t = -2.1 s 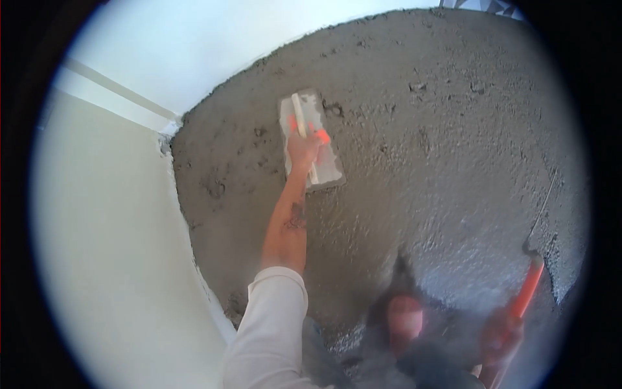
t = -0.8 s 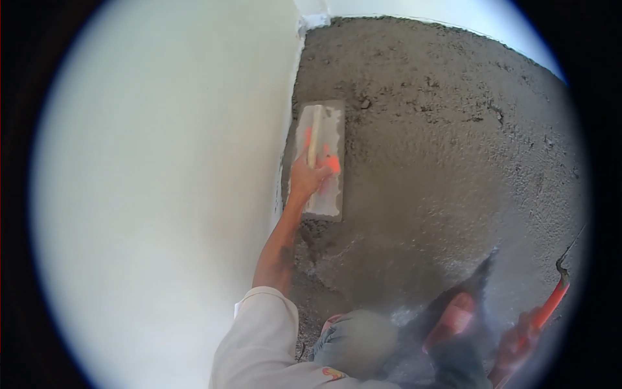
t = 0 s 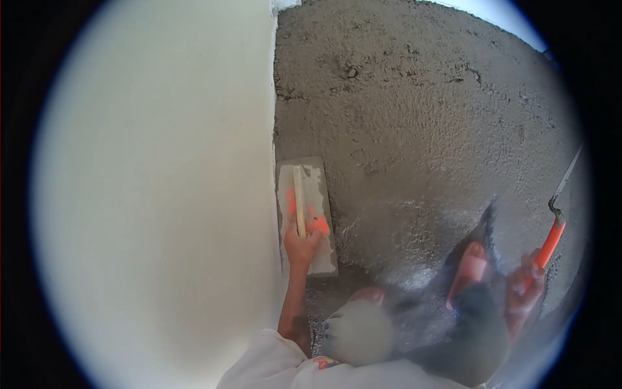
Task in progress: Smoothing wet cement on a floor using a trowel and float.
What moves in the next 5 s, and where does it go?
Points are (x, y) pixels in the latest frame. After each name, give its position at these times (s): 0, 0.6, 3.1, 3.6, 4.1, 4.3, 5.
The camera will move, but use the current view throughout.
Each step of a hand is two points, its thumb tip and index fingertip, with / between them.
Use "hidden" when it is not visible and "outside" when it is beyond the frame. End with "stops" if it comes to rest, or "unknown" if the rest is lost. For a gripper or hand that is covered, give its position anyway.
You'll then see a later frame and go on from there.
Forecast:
rectangular float with wooden handle: (306, 216) (322, 168) (485, 137) (512, 156) (477, 232) (481, 197) (502, 259)
pointed trowel with orange handle: (559, 217) hidden hidden hidden hidden hidden (535, 363)
left hand: (317, 224)/(295, 196) (330, 177)/(326, 152) (485, 142)/(487, 136) (512, 160)/(513, 153) (472, 236)/(480, 229) (470, 204)/(475, 196) (494, 265)/(509, 254)
right hand: (537, 264)/(537, 253) (579, 347)/(583, 337) unknown

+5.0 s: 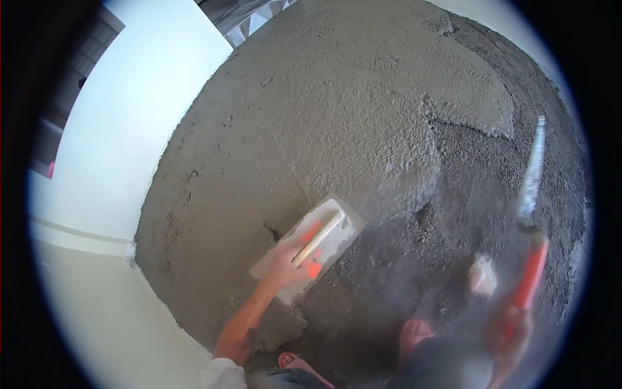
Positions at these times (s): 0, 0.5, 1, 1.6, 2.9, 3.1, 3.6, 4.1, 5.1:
rectangular float with wooden handle: (309, 248) (287, 189) (248, 157) (303, 145) (329, 129) (338, 137) (365, 205) (343, 168) (256, 275)
pointed trowel with orange handle: (535, 233) (513, 199) (569, 251) (548, 270) (579, 248) (577, 256) (569, 243) (551, 218) (511, 182)
left hand: (309, 261)/(312, 234) (288, 200)/(283, 192) (244, 153)/(246, 153) (301, 141)/(305, 144) (328, 119)/(332, 123) (337, 129)/(341, 131) (374, 202)/(370, 186) (352, 162)/(325, 151) (258, 276)/(256, 274)
right hand: (515, 311)/(516, 301) (497, 249)/(499, 247) (554, 284)/(557, 289) (536, 307)/(535, 314) (571, 300)/(568, 309) (567, 308)/(565, 318) (562, 301)/(560, 307) (551, 277)/(549, 283) (526, 228)/(527, 236)

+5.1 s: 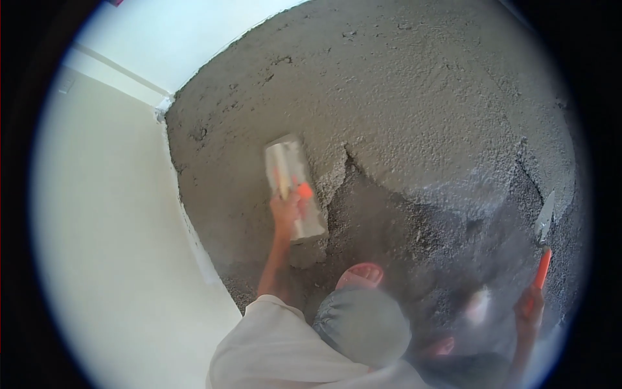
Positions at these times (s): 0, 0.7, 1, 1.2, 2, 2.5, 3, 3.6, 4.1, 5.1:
rectangular float with wooden handle: (294, 189) (345, 178) (280, 198) (264, 200) outside hidden hidden hidden hidden hidden
pointed trowel with orange handle: (546, 248) (553, 256) (543, 269) (540, 293) hidden hidden hidden hidden hidden hidden
left hand: (297, 190)/(295, 187) (345, 169)/(320, 153) (288, 193)/(270, 170) (269, 204)/(255, 160) outside unknown
right hand: (536, 287)/(533, 294) (537, 301)/(535, 296) (527, 309)/(533, 301) (527, 329)/(538, 314) unknown

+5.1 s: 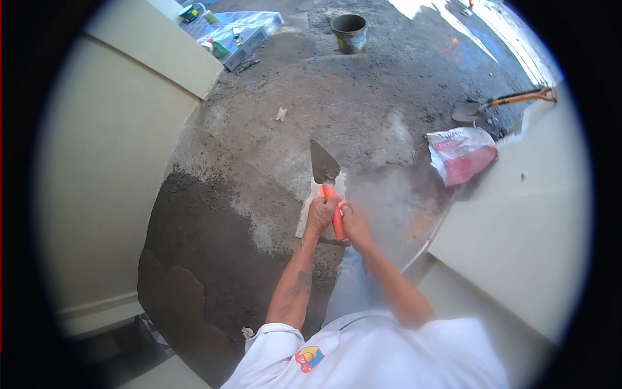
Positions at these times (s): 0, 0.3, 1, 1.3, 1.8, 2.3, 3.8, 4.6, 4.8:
rectangular float with wooden handle: (323, 209) (325, 184) (380, 157) (399, 143) (376, 133) (363, 132) (379, 139) stops
pointed trowel with orange handle: (327, 185) (336, 164) (361, 128) (342, 149) (344, 150) (335, 149) (343, 159) stops
left hand: (335, 195)/(332, 207) (346, 174)/(342, 179) (371, 142)/(365, 147) (355, 154)/(354, 165) (351, 158)/(347, 158) (345, 152)/(341, 153) (350, 157)/(353, 158) stops
right hand: (343, 205)/(343, 202) (348, 179)/(343, 180) (387, 149)/(382, 153) (406, 136)/(402, 138) (384, 129)/(380, 130) (370, 128)/(365, 129) (379, 131)/(378, 133) (385, 132)/(382, 135) (383, 134)/(380, 136)

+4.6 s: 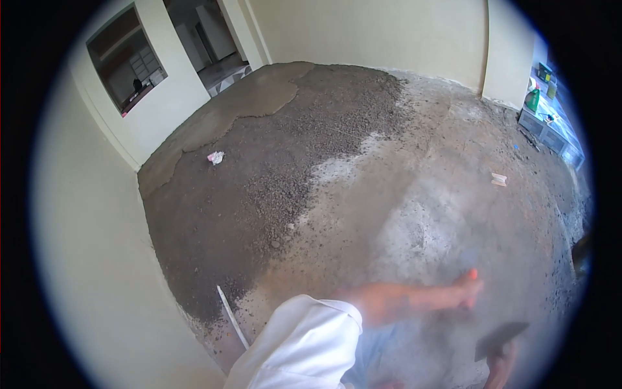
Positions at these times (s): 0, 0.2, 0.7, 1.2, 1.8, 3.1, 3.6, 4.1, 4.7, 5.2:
rectangular float with wooden handle: (501, 340) (501, 339) (489, 336) (515, 330) (516, 324) (512, 327) (524, 310) (527, 313) (523, 327) (526, 330)
pointed trowel with orange handle: (472, 270) (471, 271) (468, 274) (497, 302) (479, 309) (469, 278) (505, 287) (500, 303) (496, 309) (521, 297)
left hand: (481, 286)/(477, 291) (478, 286)/(476, 285) (467, 296)/(465, 296) (485, 315)/(480, 307) (469, 317)/(465, 313) (463, 295)/(456, 291) (494, 307)/(488, 305) (487, 319)/(481, 313) (474, 326)/(479, 309) (515, 295)/(505, 314)
right hand: (508, 339)/(505, 334) (507, 337)/(503, 332) (498, 334)/(497, 331) (524, 332)/(526, 318) (524, 329)/(519, 319) (521, 330)/(524, 323) (532, 313)/(525, 309) (535, 311)/(526, 304) (525, 334)/(529, 323) (535, 333)/(538, 321)

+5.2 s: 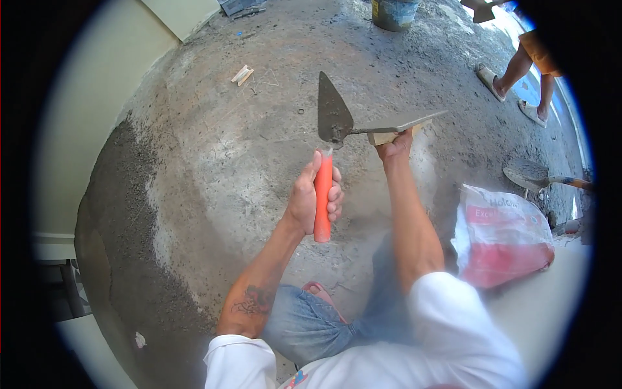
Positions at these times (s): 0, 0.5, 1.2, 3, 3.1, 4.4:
rectangular float with wooden handle: (400, 127) (416, 126) (427, 110) (367, 160) (370, 156) hidden
pointed trowel with orange handle: (328, 148) (348, 199) (362, 194) (305, 178) (312, 180) (306, 181)
left hand: (319, 158)/(337, 180) (335, 200)/(335, 231) (362, 224)/(352, 210) (302, 187)/(305, 191) (309, 194)/(311, 195) (312, 195)/(305, 197)
right hand: (412, 118)/(400, 109) (429, 116)/(417, 107) (434, 109)/(421, 104) (377, 144)/(364, 144) (378, 142)/(365, 143) unknown

